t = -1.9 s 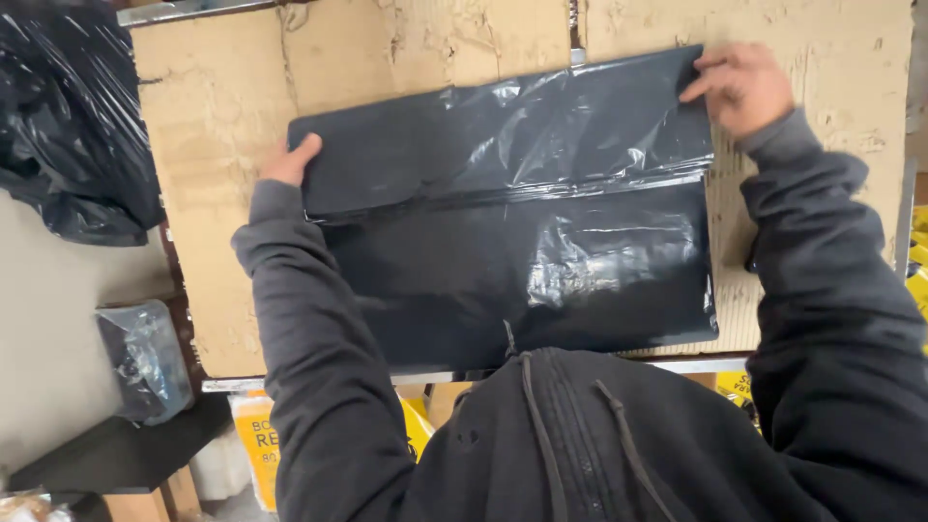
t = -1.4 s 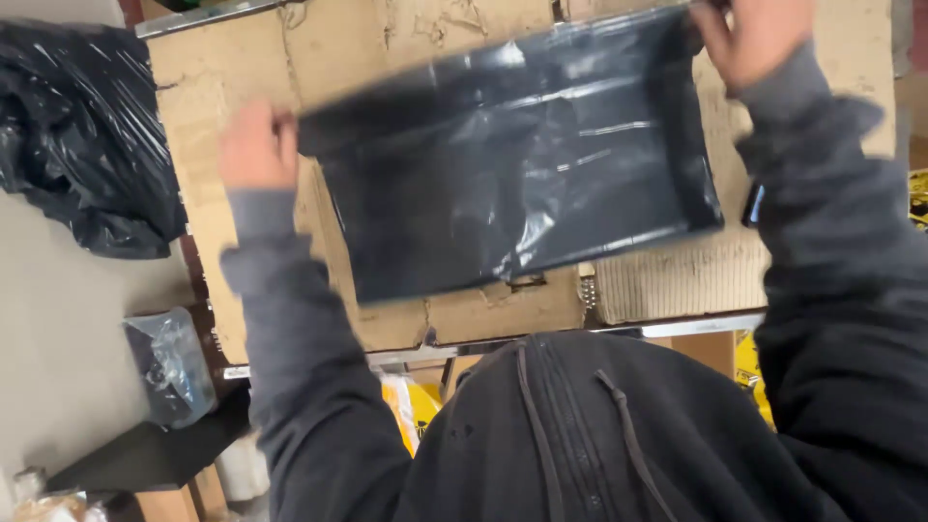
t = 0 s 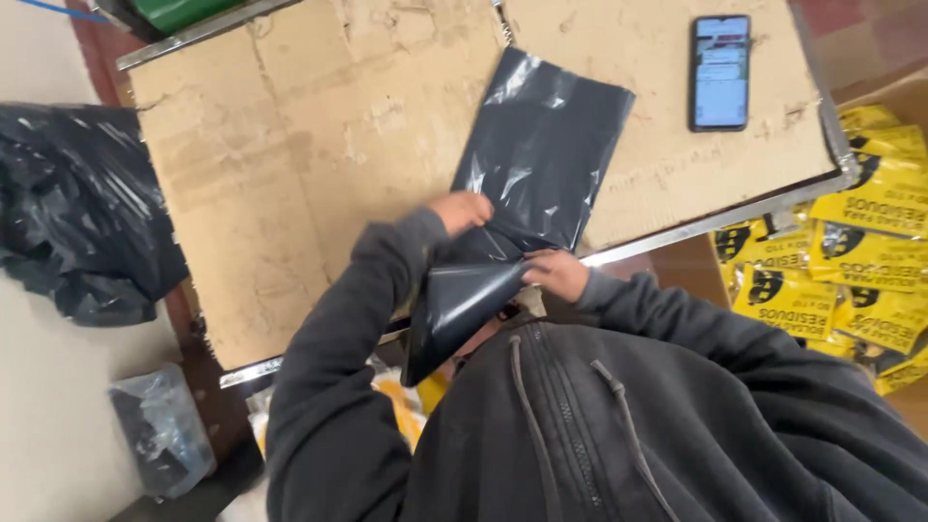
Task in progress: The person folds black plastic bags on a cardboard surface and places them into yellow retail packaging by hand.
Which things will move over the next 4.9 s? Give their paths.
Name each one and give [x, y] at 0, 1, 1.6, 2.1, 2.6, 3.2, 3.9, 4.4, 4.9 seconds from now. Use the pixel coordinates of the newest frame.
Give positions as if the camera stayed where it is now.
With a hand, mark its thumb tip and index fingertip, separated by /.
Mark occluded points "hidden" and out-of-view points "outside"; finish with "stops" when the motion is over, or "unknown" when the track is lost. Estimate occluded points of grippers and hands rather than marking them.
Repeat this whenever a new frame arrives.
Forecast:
black plastic bag: [522, 210] [444, 232] [449, 237] [421, 261] [467, 218] [463, 203] [406, 284] hidden hidden
yellow printed retail package: [370, 421] [370, 421] [294, 497] [284, 514] [200, 236] [284, 160] [274, 191] [403, 327] [794, 374]
left hand: [485, 214]/[489, 226] [426, 341]/[414, 338] [364, 459]/[357, 460] outside [278, 214]/[276, 198] [336, 199]/[319, 179] [325, 317]/[301, 297] [398, 425]/[405, 405] [474, 338]/[468, 336]
right hand: [520, 277]/[520, 272] [495, 177]/[485, 160] [496, 223]/[483, 208] [472, 242]/[459, 225] [518, 210]/[513, 194] [508, 187]/[508, 179] [391, 180]/[396, 178] [493, 354]/[500, 333] outside

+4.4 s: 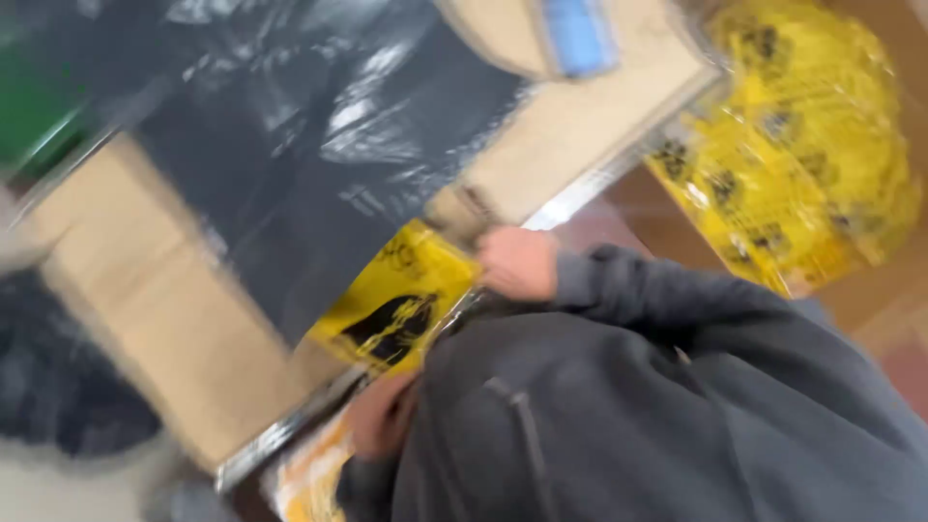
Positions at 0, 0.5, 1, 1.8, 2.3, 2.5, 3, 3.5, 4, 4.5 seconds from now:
yellow printed retail package: [394, 302] [787, 223] [898, 90] [898, 90] [898, 90] [898, 90] [898, 90] [898, 90] hidden hidden
black plastic bag: [304, 123] [304, 123] [474, 64] [406, 81] [389, 134] [391, 138] [396, 144] [430, 147] [416, 107] outside
left hand: [411, 390]/[413, 368] [458, 279]/[453, 280] [492, 227]/[493, 221] [485, 294]/[487, 286] [486, 282]/[513, 284] [468, 294]/[494, 291] [435, 316]/[460, 303] [369, 330]/[390, 277] [280, 217]/[267, 200] [261, 152]/[251, 176]
right hand: [480, 288]/[482, 268] outside [777, 162]/[778, 164] [554, 17]/outside [537, 164]/[531, 134] [528, 74]/[553, 56] [526, 169]/[512, 101] [569, 126]/[552, 119] [683, 59]/[655, 49] outside

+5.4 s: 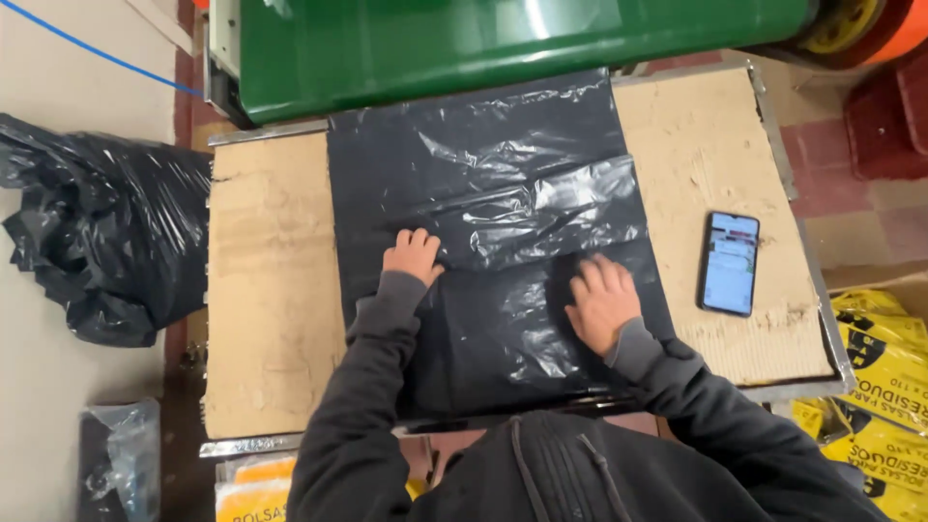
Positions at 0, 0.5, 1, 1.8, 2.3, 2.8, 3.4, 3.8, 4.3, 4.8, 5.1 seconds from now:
black plastic bag: [493, 246] [488, 223] [487, 218] [502, 286] [507, 317] [520, 310] [544, 343] [567, 301] [561, 293] [567, 289] [556, 289]
left hand: [436, 271]/[428, 241] [413, 95]/[408, 91] [406, 170]/[384, 144] [350, 223]/[339, 196] [363, 390]/[368, 363] [515, 370]/[491, 308] [499, 373]/[506, 366] [491, 306]/[473, 313] [521, 255]/[511, 250] [524, 252]/[515, 249] [515, 248]/[494, 231]
right hand: [568, 315]/[574, 289] [527, 162]/[532, 138] [590, 106]/[621, 85] [591, 166]/[586, 147] [643, 324]/[645, 325] [526, 315]/[535, 270] [517, 429]/[508, 413] [612, 360]/[599, 364] [685, 287]/[713, 259] [674, 293]/[693, 260] [658, 291]/[671, 250]

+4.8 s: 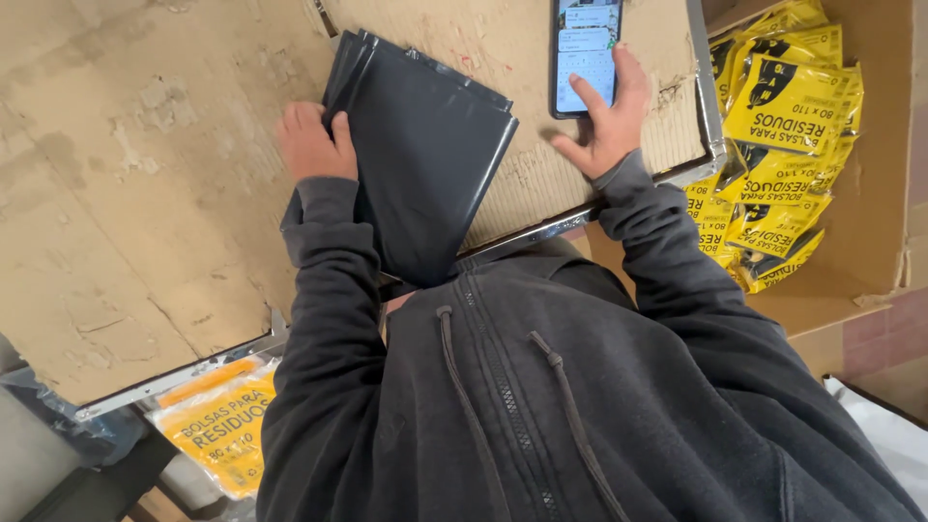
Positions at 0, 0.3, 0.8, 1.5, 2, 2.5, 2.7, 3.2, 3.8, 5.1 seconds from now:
black plastic bag: [416, 152] [406, 150] [365, 238] [307, 360] [304, 463] [312, 383] [327, 276] [503, 66] [588, 197] [458, 208]
yellow printed retail package: [229, 432] [229, 432] [229, 432] [226, 473] outside [65, 495] [97, 295] [343, 67] outside [289, 29]
left hand: [342, 116]/[327, 114] [331, 106]/[290, 90] [376, 382]/[366, 380] [291, 438]/[291, 433] outside [257, 516]/[228, 521] [224, 418]/[221, 401] [330, 189]/[337, 184] [440, 71]/[419, 67] [341, 219]/[325, 193]
right hand: [547, 132]/[571, 72] [527, 132]/[542, 61] unknown

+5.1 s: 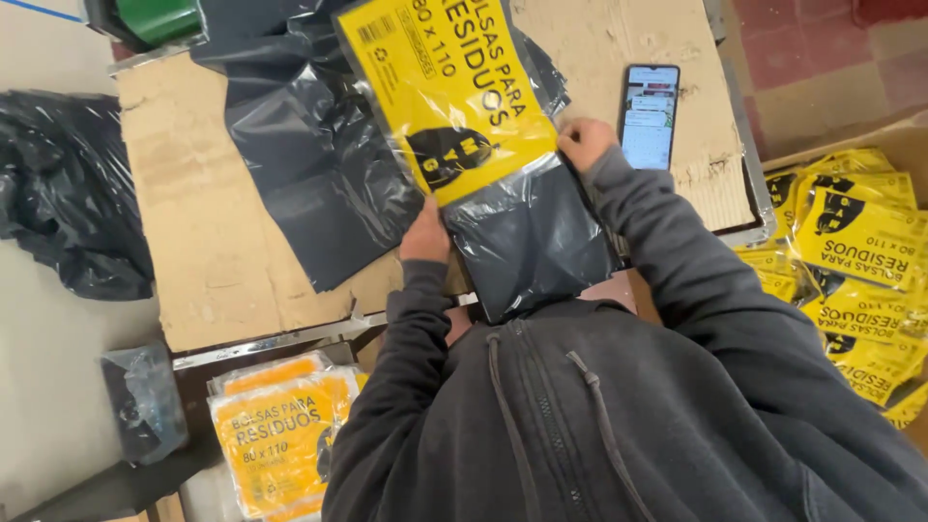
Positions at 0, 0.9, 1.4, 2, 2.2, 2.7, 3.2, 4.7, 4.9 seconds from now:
black plastic bag: [525, 236] [800, 358] hidden hidden hidden hidden hidden hidden hidden
yellow printed retail package: [450, 90] [794, 367] [894, 239] stops
black plastic bag: [319, 138] [319, 138] [379, 101] [359, 130] [359, 134] [371, 129] [437, 87] [443, 6] [451, 34]
left hand: [439, 218]/[435, 195] [560, 330]/[600, 325] [441, 234]/[446, 231] [365, 279]/[363, 272] [366, 275]/[365, 268] [405, 270]/[406, 262] [423, 306]/[426, 299] [320, 106]/[276, 101] [335, 172]/[318, 180]
right hand: [557, 140]/[565, 142] [907, 451]/outside [715, 230]/[759, 198] [682, 196]/[715, 158] [683, 197]/[714, 160] [558, 126]/[595, 80] [578, 36]/[578, 28] [611, 50]/[639, 51] [620, 102]/[637, 99]

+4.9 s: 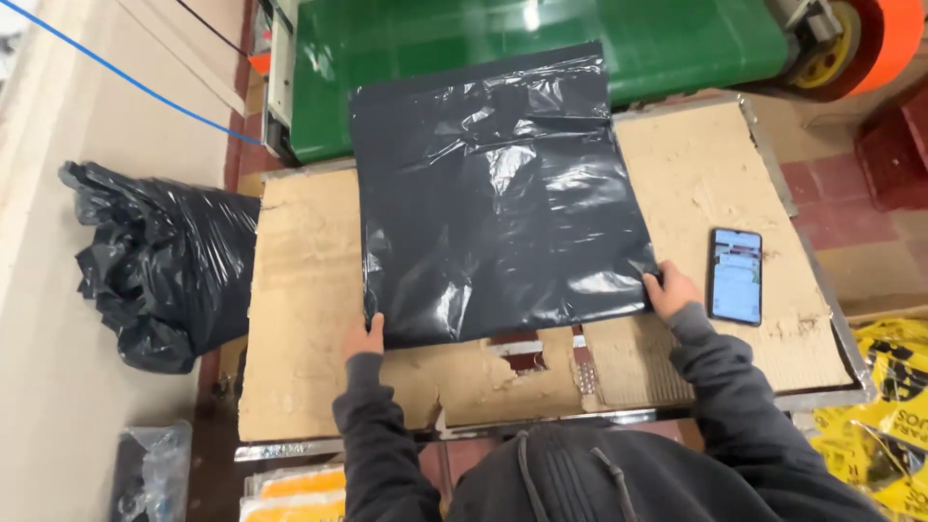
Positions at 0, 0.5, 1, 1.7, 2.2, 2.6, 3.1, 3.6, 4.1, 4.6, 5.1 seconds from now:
black plastic bag: [496, 200] [502, 281] [498, 300] [494, 328] [507, 304] [522, 341] [550, 358] [580, 383] [592, 341] [542, 372] [497, 380]
left hand: [382, 313]/[366, 317] [501, 367]/[491, 316] [432, 241]/[433, 232] [349, 273]/[332, 258] [354, 255]/[352, 247] [391, 436]/[389, 417] [487, 450]/[474, 389] [531, 385]/[535, 384] [526, 343]/[497, 341] outside outside
right hand: [644, 275]/[660, 273] [542, 334]/[531, 303] [605, 195]/[616, 183] [605, 241]/[599, 212] unknown

